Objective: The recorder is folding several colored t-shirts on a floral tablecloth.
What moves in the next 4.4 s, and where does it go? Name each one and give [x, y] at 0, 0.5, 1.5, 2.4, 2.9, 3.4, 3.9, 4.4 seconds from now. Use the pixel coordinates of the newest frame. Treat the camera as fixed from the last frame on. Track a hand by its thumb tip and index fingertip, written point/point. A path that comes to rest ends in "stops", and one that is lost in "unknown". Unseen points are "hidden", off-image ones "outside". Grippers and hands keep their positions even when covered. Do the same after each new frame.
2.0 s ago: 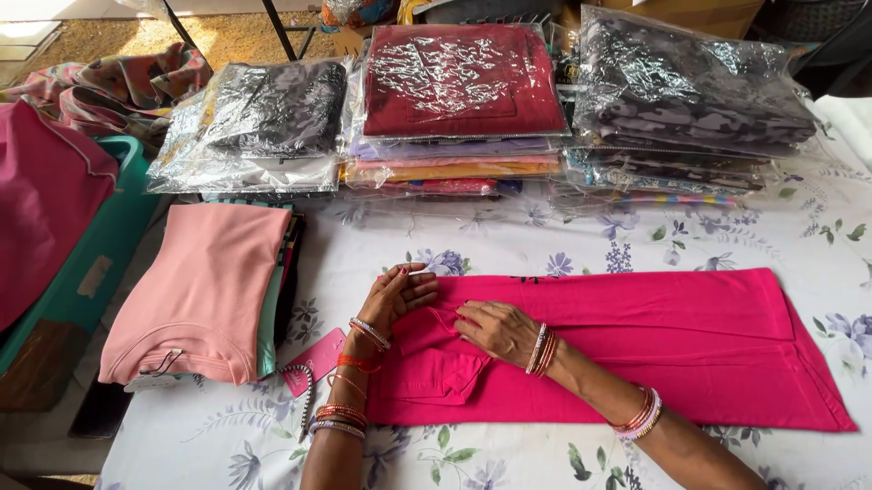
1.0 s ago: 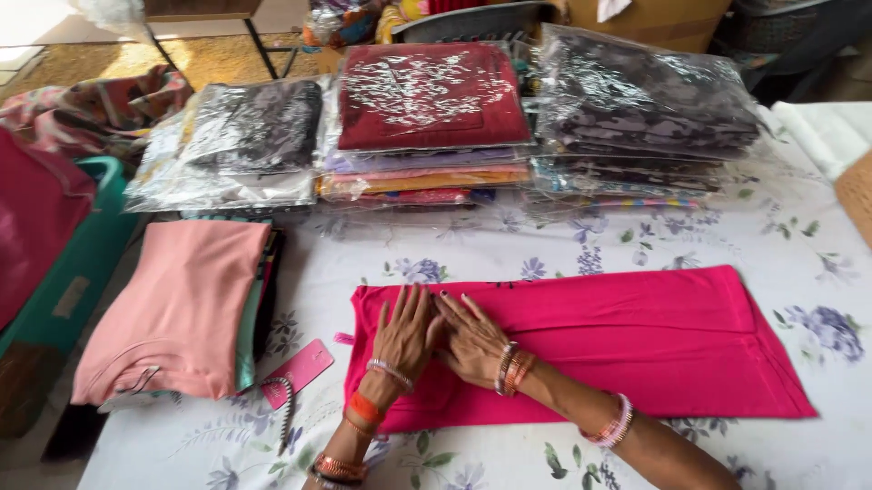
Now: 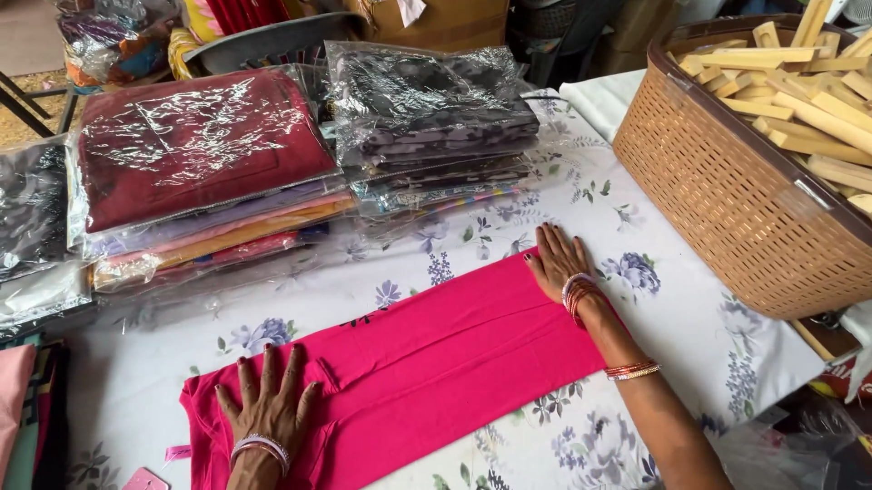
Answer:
magenta printed t-shirt: [409, 370] [402, 370] [410, 392] [308, 463] [311, 442] [300, 461] [319, 438] [409, 412]
left hand: [315, 387]/[295, 348] [325, 358]/[300, 320] [373, 362]/[384, 330] outside outside outside [451, 470]/[451, 452] [526, 417]/[525, 404]
right hand: [529, 258]/[541, 227] [560, 275]/[584, 270] [563, 271]/[552, 272] [296, 376]/[294, 364] [223, 435]/[234, 389] [362, 324]/[366, 300] [394, 322]/[394, 305] [451, 290]/[451, 264]

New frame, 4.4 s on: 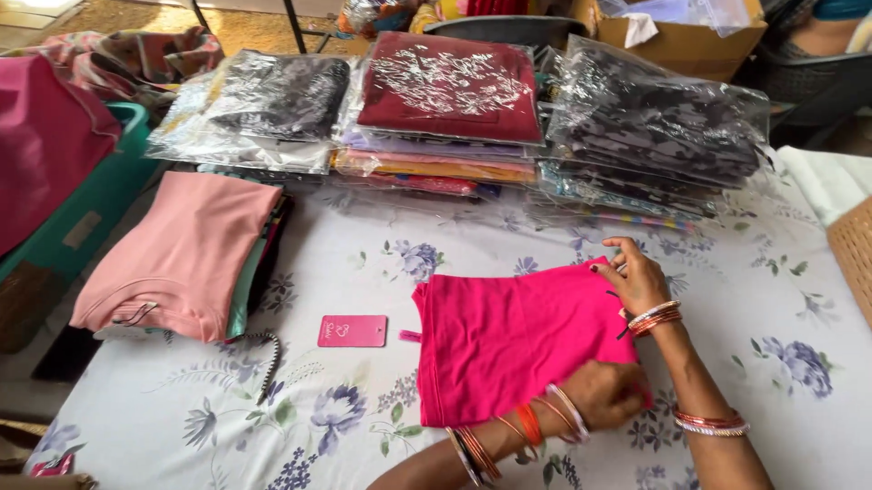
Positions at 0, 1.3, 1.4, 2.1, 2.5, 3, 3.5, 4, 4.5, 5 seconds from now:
magenta printed t-shirt: [525, 340] [532, 333] [533, 334] [529, 321] [523, 320] [528, 321] [525, 332] [519, 340] [521, 343] [524, 288]
left hand: [630, 397]/[633, 387] [437, 269]/[437, 267] [437, 269]/[438, 267] [491, 418]/[493, 379] [453, 401]/[451, 386] [522, 350]/[508, 309] [491, 362]/[456, 303] [511, 307]/[491, 263] [446, 287]/[430, 264] [442, 249]/[441, 224]
right hand: [596, 267]/[606, 245] [456, 402]/[455, 393] [455, 405]/[456, 399] [616, 397]/[619, 377] [641, 390]/[642, 381] [586, 358]/[580, 324] [597, 352]/[613, 309] [545, 296]/[555, 261] [578, 288]/[602, 261] [616, 249]/[618, 233]

